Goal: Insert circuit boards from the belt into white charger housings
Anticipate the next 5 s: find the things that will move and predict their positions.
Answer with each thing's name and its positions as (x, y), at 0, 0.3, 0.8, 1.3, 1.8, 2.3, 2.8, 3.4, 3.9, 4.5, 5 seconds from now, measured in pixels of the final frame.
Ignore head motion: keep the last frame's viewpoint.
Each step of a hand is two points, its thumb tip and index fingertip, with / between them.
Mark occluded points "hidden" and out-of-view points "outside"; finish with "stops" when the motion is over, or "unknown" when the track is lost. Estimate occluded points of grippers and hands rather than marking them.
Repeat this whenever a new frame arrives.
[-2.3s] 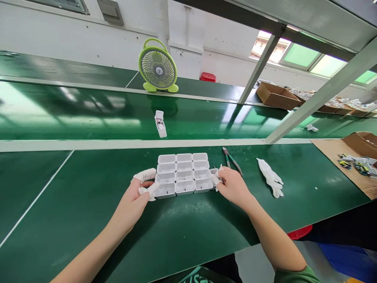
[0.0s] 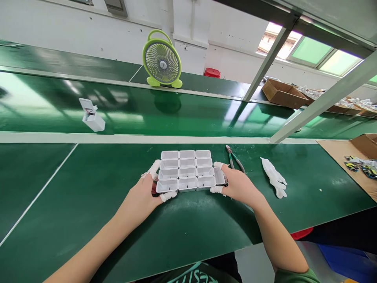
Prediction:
left hand: (173, 189)/(161, 168) (173, 190)/(162, 171) (173, 188)/(164, 169) (157, 183)/(155, 180) (162, 187)/(159, 186) (157, 185)/(155, 185) (160, 188)/(155, 187) (160, 189)/(156, 188) (160, 187)/(156, 185) (162, 187)/(151, 199) (170, 195)/(167, 193)
right hand: (214, 189)/(216, 168) (214, 188)/(216, 168) (214, 189)/(214, 172) (214, 188)/(217, 167) (213, 186)/(215, 166) (216, 182)/(219, 160) (218, 181)/(217, 162) (217, 180)/(217, 161) (217, 178)/(217, 164) stops

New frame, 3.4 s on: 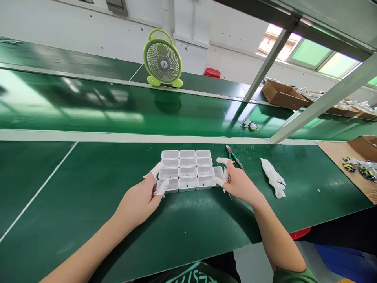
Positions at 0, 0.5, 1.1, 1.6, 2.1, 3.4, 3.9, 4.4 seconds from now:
white charger housing: (168, 186) (169, 185) (169, 185) (167, 185) (166, 191) (184, 205) (191, 198) (190, 201)
left hand: (160, 188)/(156, 188) (160, 186)/(156, 185) (162, 186)/(151, 198) (171, 194)/(167, 192) (172, 195)/(159, 206) (188, 219)/(179, 193) (190, 221)/(181, 192) (183, 221)/(177, 203)

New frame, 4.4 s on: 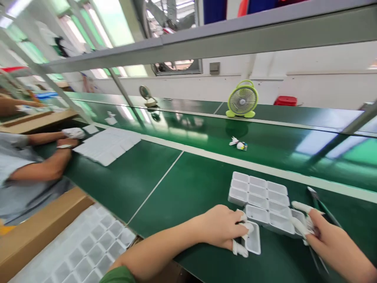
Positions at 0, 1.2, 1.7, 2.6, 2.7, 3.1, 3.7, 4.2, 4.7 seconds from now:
white charger housing: (253, 237) (234, 209) stops
left hand: (243, 257)/(238, 232) (231, 209)/(223, 214) (228, 209)/(225, 211) (236, 222)/(236, 222) (234, 222)/(233, 224) (235, 225)/(233, 228) (241, 227)/(236, 225) (237, 213)/(237, 181) unknown
right hand: (305, 232)/(305, 227) (300, 233)/(291, 216) (298, 231)/(294, 224) (297, 229)/(292, 221) (297, 229)/(291, 220) (297, 230)/(291, 219) (303, 236)/(301, 231) (299, 231)/(296, 227) (302, 234)/(299, 230)

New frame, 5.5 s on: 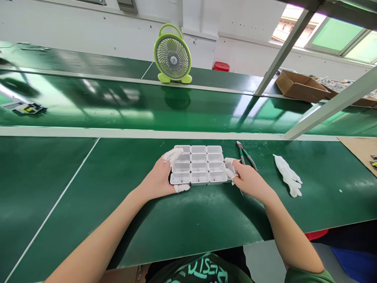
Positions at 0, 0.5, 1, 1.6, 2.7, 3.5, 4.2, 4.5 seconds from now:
left hand: (188, 186)/(184, 150) (182, 180)/(181, 154) (174, 176)/(180, 164) (167, 171)/(169, 170) (166, 172)/(161, 178) (171, 170)/(163, 180) (169, 176)/(166, 181) unknown
right hand: (233, 174)/(234, 174) (235, 171)/(229, 164) (237, 172)/(228, 164) (239, 173)/(228, 163) (241, 174)/(229, 163) (238, 173)/(228, 165) (237, 174)/(228, 166) (238, 174)/(229, 169)

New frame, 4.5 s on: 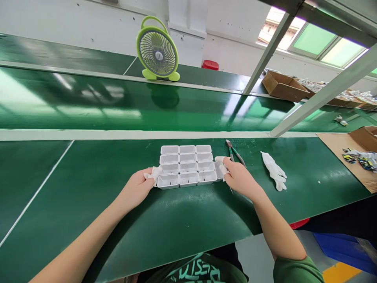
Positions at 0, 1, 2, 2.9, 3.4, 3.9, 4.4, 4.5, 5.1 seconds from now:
right hand: (228, 172)/(219, 167) (226, 170)/(229, 175) (224, 169)/(230, 176) (224, 169)/(231, 179) (226, 171)/(230, 177) (218, 169)/(220, 167) (207, 182)/(214, 177) (208, 181)/(213, 177) (204, 184)/(208, 173)

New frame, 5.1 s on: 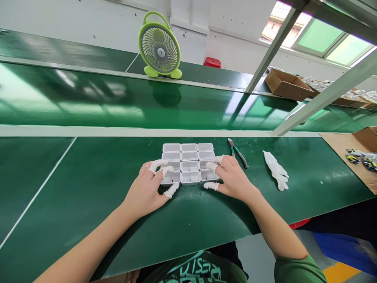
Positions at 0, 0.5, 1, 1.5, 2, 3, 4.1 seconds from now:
white charger housing: (171, 178) (171, 178) (171, 177) (171, 177) (171, 177) (174, 186) (191, 204)
left hand: (173, 181)/(173, 169) (173, 180)/(173, 169) (174, 180)/(173, 169) (173, 182)/(172, 180) (172, 182)/(170, 180) (169, 194)/(175, 196) (187, 218)/(183, 210)
right hand: (206, 182)/(209, 172) (199, 181)/(197, 178) (199, 180)/(196, 174) (219, 168)/(211, 154) (215, 185)/(212, 159) (216, 178)/(211, 159) (213, 184)/(212, 164)

